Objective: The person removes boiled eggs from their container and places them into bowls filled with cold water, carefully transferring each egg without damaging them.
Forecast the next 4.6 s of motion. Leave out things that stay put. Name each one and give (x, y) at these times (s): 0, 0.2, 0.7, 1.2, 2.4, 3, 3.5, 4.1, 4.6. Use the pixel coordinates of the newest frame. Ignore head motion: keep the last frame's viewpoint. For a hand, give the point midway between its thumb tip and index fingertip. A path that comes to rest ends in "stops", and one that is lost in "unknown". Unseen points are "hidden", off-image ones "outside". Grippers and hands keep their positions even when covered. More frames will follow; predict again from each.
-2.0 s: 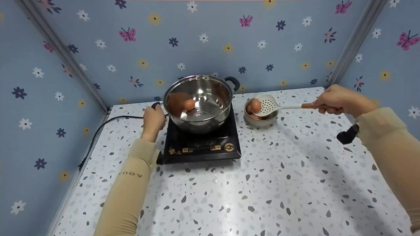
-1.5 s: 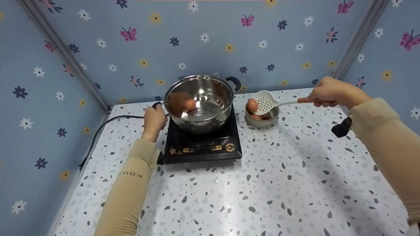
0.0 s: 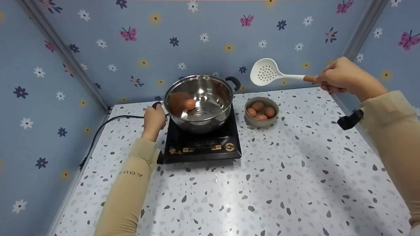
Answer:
white slotted spoon with wooden handle: (281, 75) (277, 73) (258, 69) (239, 76) (222, 89) (218, 96) (213, 100) (205, 105) (200, 109)
brown egg: (190, 104) (190, 104) (190, 104) (190, 104) (190, 104) (190, 104) (187, 105) (181, 111) (180, 111)
right hand: (310, 79) (306, 77) (287, 72) (266, 78) (240, 91) (231, 96) (225, 99) (218, 102) (223, 102)

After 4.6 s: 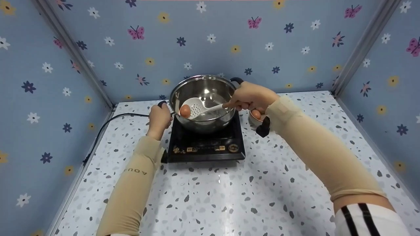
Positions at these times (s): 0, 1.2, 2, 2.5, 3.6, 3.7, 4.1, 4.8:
white slotted spoon with wooden handle: (205, 109) (211, 105) (221, 98) (230, 94) (256, 89) (258, 89) (267, 88) (281, 91)
brown egg: (185, 111) (190, 101) (203, 94) (213, 90) (238, 83) (241, 82) (250, 81) (264, 83)
right hand: (229, 103) (240, 106) (252, 102) (260, 98) (287, 94) (289, 94) (299, 94) (312, 97)

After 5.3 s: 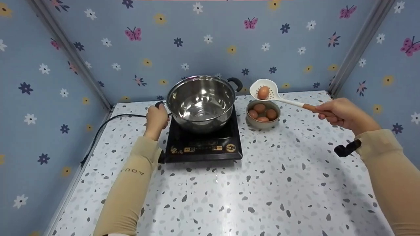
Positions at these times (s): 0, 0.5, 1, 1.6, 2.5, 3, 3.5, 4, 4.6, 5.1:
white slotted spoon with wooden handle: (280, 99) (281, 110) (284, 113) (286, 111) (287, 105) (291, 97) (288, 81) (270, 74) (249, 80) (236, 89)
brown egg: (263, 92) (263, 104) (265, 107) (265, 107) (261, 111) stops
right hand: (308, 105) (309, 115) (312, 118) (313, 117) (314, 108) (318, 102) (315, 90) (301, 82) (281, 83) (266, 84)

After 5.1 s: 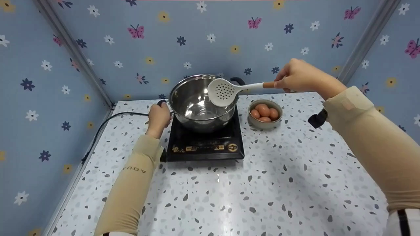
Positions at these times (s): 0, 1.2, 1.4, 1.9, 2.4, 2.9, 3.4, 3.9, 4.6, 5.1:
white slotted spoon with wooden handle: (240, 88) (234, 96) (232, 100) (230, 104) (223, 109) (214, 112) (210, 111) (210, 106) (216, 100) (229, 96)
brown egg: hidden hidden hidden hidden hidden (186, 115) (186, 109) (190, 99) (203, 91) (216, 86)
right hand: (269, 84) (256, 81) (255, 82) (255, 86) (250, 91) (246, 98) (241, 101) (240, 102) (246, 103) (261, 98)

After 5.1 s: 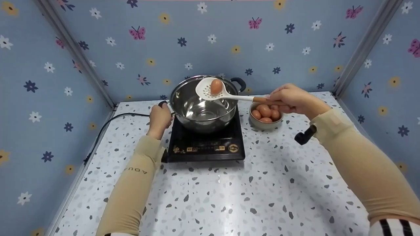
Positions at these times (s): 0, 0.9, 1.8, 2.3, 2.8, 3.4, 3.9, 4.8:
white slotted spoon with wooden handle: (229, 96) (252, 90) (274, 87) (285, 93) (292, 99) (290, 110) (296, 111) (299, 106)
brown egg: (216, 87) (239, 78) (262, 76) (273, 81) (275, 88) (269, 99) (273, 102) (273, 104)
right hand: (261, 99) (286, 93) (310, 92) (321, 99) (325, 105) (321, 114) (326, 116) (324, 110)

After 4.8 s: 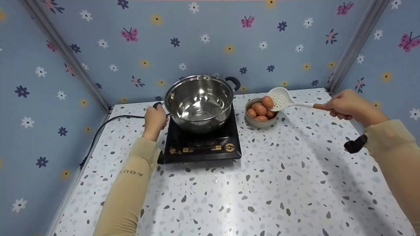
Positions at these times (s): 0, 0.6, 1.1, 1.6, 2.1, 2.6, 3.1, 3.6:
white slotted spoon with wooden handle: (293, 104) (294, 99) (301, 96) (301, 101) (298, 108) (295, 115) stops
left hand: (156, 105) (157, 106) (157, 104) (157, 105) (151, 110) (152, 118) (156, 124) (160, 130)
right hand: (318, 106) (314, 105) (319, 104) (316, 113) (310, 121) (305, 129) (304, 134) (302, 138)

